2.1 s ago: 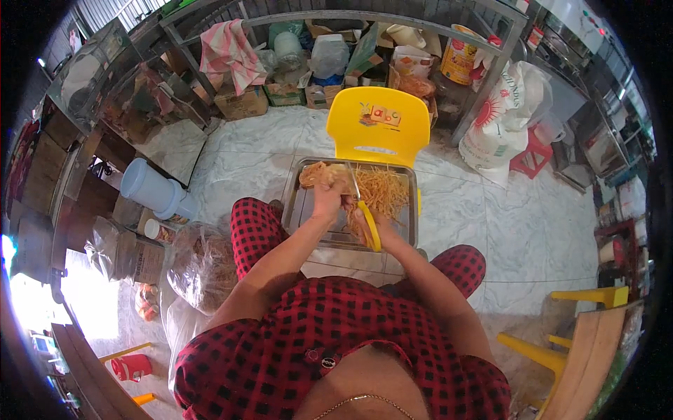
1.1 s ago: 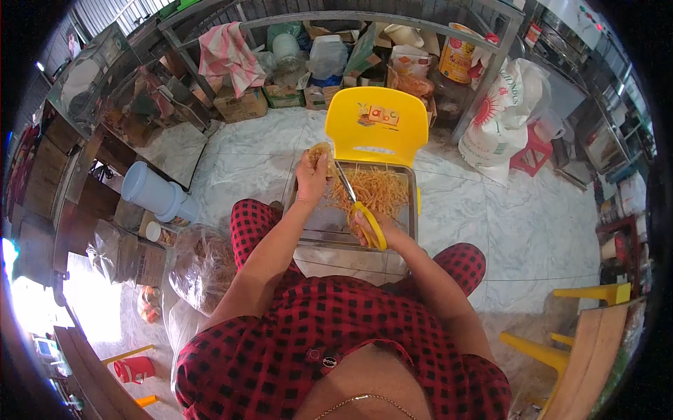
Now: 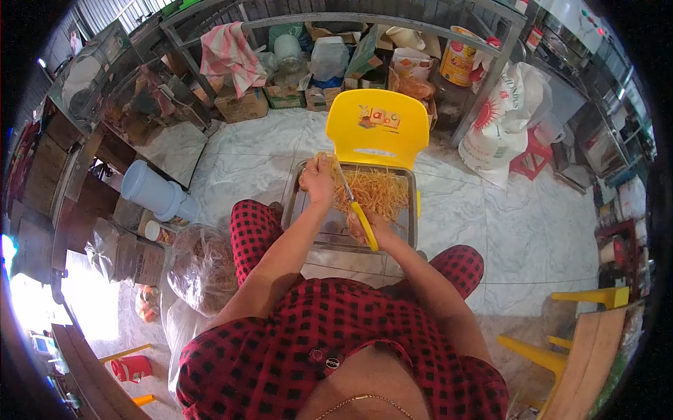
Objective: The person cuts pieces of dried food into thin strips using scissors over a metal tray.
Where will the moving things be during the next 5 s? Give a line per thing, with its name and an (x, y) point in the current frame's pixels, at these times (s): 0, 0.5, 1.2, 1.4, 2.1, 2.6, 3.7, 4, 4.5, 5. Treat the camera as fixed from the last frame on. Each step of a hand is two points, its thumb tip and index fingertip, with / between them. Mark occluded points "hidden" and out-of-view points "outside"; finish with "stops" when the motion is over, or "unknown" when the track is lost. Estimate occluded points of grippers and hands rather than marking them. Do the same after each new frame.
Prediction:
yellow-handled scissors: (355, 206) (355, 208) (359, 203) (358, 204) (348, 209) (348, 208) (353, 207) (352, 206) (353, 207) (377, 201)
translucent golden dried food sheet: (326, 164) (326, 165) (335, 175) (334, 175) (317, 160) (318, 162) (326, 168) (328, 172) (331, 176) (354, 171)
left hand: (323, 157)/(324, 165) (327, 159)/(329, 164) (337, 168)/(338, 170) (335, 169)/(336, 171) (313, 152)/(316, 159) (314, 157)/(318, 161) (323, 164)/(323, 169) (327, 168)/(327, 172) (331, 171)/(333, 171) (355, 168)/(356, 165)
right hand: (351, 216)/(350, 220) (349, 215)/(349, 223) (352, 205)/(351, 220) (350, 207)/(352, 220) (342, 218)/(345, 225) (343, 217)/(345, 225) (347, 216)/(348, 222) (347, 212)/(347, 223) (347, 213)/(352, 225) (364, 203)/(360, 206)

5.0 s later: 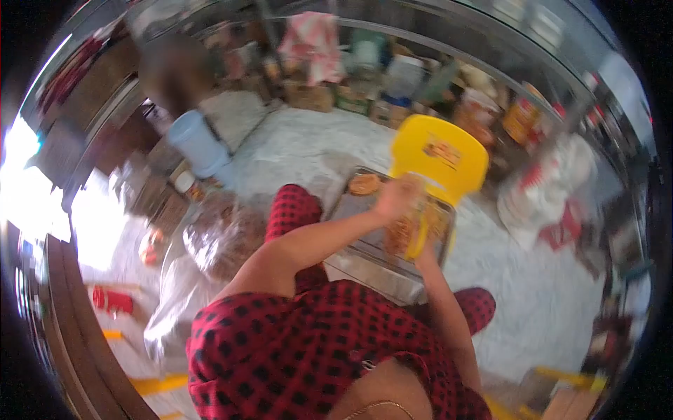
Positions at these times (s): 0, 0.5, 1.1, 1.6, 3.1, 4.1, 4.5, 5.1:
yellow-handled scissors: (423, 226) (422, 237) (421, 251) (423, 215) (409, 222) (411, 223) (411, 221) (402, 224)
translucent golden dried food sheet: (414, 191) hidden hidden (400, 162) (395, 172) (398, 181) (399, 189) (386, 165)
left hand: (417, 189)/(417, 187) (567, 334)/(569, 315) (561, 261)/(557, 256) (401, 151)/(400, 155) (397, 168)/(395, 173) (402, 179)/(403, 180) (406, 186)/(406, 187) (386, 158)/(386, 161)
right hand: (411, 223)/(405, 225) (422, 218)/(420, 215) (420, 219)/(415, 224) (409, 225)/(412, 226) (403, 231)/(400, 236) (403, 230)/(400, 238) (405, 226)/(402, 237) (396, 238)/(392, 240)

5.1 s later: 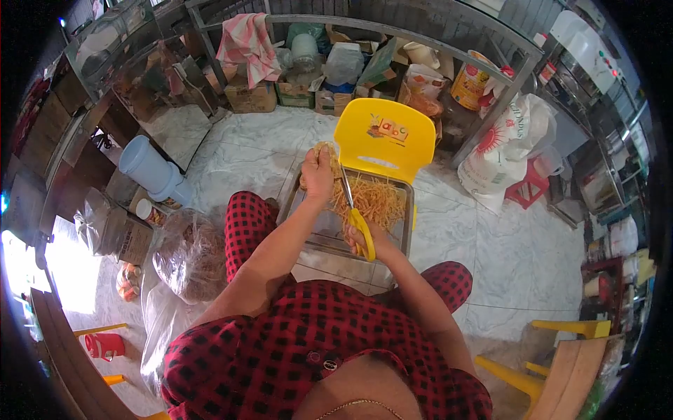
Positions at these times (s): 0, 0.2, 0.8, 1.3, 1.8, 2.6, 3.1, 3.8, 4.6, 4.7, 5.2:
translucent golden dried food sheet: (327, 154) (326, 154) (329, 156) (333, 162) (335, 167) (335, 168) (326, 154) (332, 162) (341, 177) (340, 176) (324, 155)
left hand: (326, 148)/(327, 151) (325, 149)/(325, 153) (329, 151)/(329, 154) (336, 159)/(338, 160) (337, 166)/(340, 168) (335, 163)/(338, 167) (326, 150)/(327, 154) (333, 160)/(335, 161) (343, 174)/(347, 174) (344, 171)/(347, 172) (325, 149)/(328, 154)
right hand: (349, 227)/(348, 230) (349, 227)/(347, 229) (351, 221)/(352, 226) (354, 216)/(351, 224) (353, 217)/(352, 225) (351, 220)/(352, 226) (347, 223)/(346, 227) (348, 219)/(347, 225) (354, 217)/(352, 224) (356, 212)/(351, 221) (347, 221)/(346, 226)

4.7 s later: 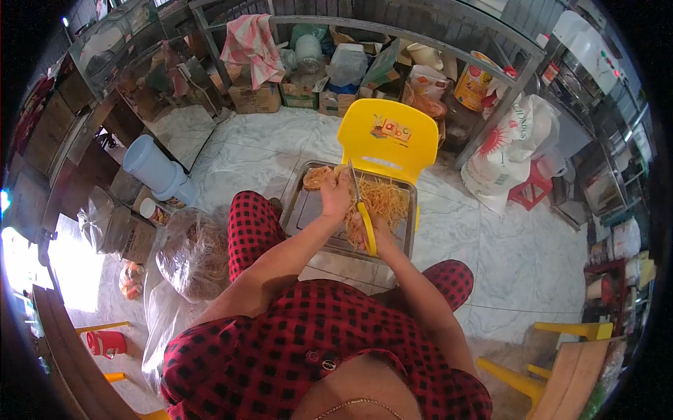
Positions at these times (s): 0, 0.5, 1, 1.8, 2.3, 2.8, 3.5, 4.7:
translucent golden dried food sheet: (343, 175) (327, 155) (328, 154) (334, 164) (335, 165) (342, 173) (323, 152) (332, 165)
left hand: (346, 171)/(350, 171) (328, 149)/(331, 154) (330, 151)/(332, 154) (335, 161)/(336, 165) (339, 161)/(341, 167) (346, 171)/(350, 175) (322, 148)/(326, 153) (335, 161)/(336, 166)
right hand: (358, 212)/(354, 221) (350, 221)/(348, 225) (346, 221)/(346, 222) (348, 220)/(349, 224) (354, 217)/(351, 225) (353, 214)/(353, 215) (345, 223)/(345, 228) (351, 218)/(351, 222)

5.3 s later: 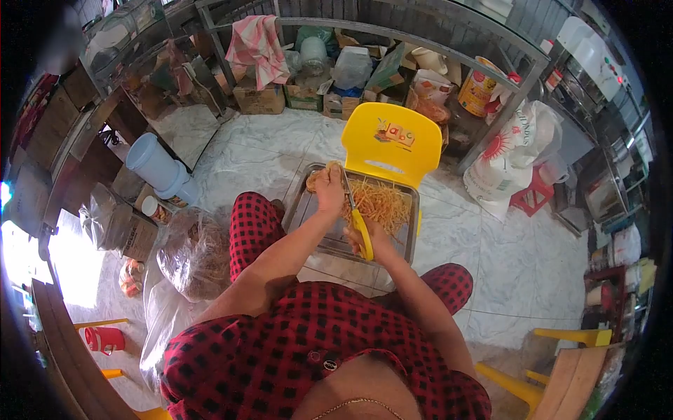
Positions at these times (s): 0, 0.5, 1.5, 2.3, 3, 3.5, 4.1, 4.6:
translucent golden dried food sheet: (333, 169) (338, 176) (326, 158) (326, 153) (325, 152) (332, 158) (338, 168) (342, 173)
left hand: (335, 166)/(338, 172) (342, 170)/(344, 175) (326, 153)/(330, 159) (326, 149)/(330, 154) (326, 151)/(329, 156) (334, 156)/(336, 162) (343, 163)/(344, 169) (343, 169)/(345, 171)
right hand: (346, 229)/(348, 229) (354, 218)/(352, 227) (351, 222)/(351, 229) (350, 222)/(352, 230) (350, 222)/(352, 231) (351, 221)/(351, 227) stops

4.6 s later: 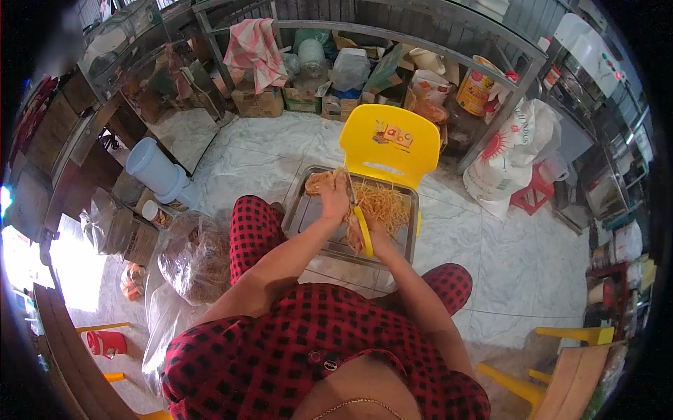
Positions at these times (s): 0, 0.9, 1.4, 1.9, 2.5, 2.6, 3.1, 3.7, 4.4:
translucent golden dried food sheet: (340, 175) (347, 182) (323, 154) (330, 158) (328, 160) (330, 162) (336, 167) (341, 174) (344, 179)
left hand: (341, 171)/(343, 174) (345, 180)/(350, 186) (323, 153)/(328, 157) (332, 157)/(333, 162) (325, 158)/(332, 162) (329, 160)/(334, 166) (337, 164)/(340, 170) (341, 172)/(347, 179) (344, 178)/(350, 185)

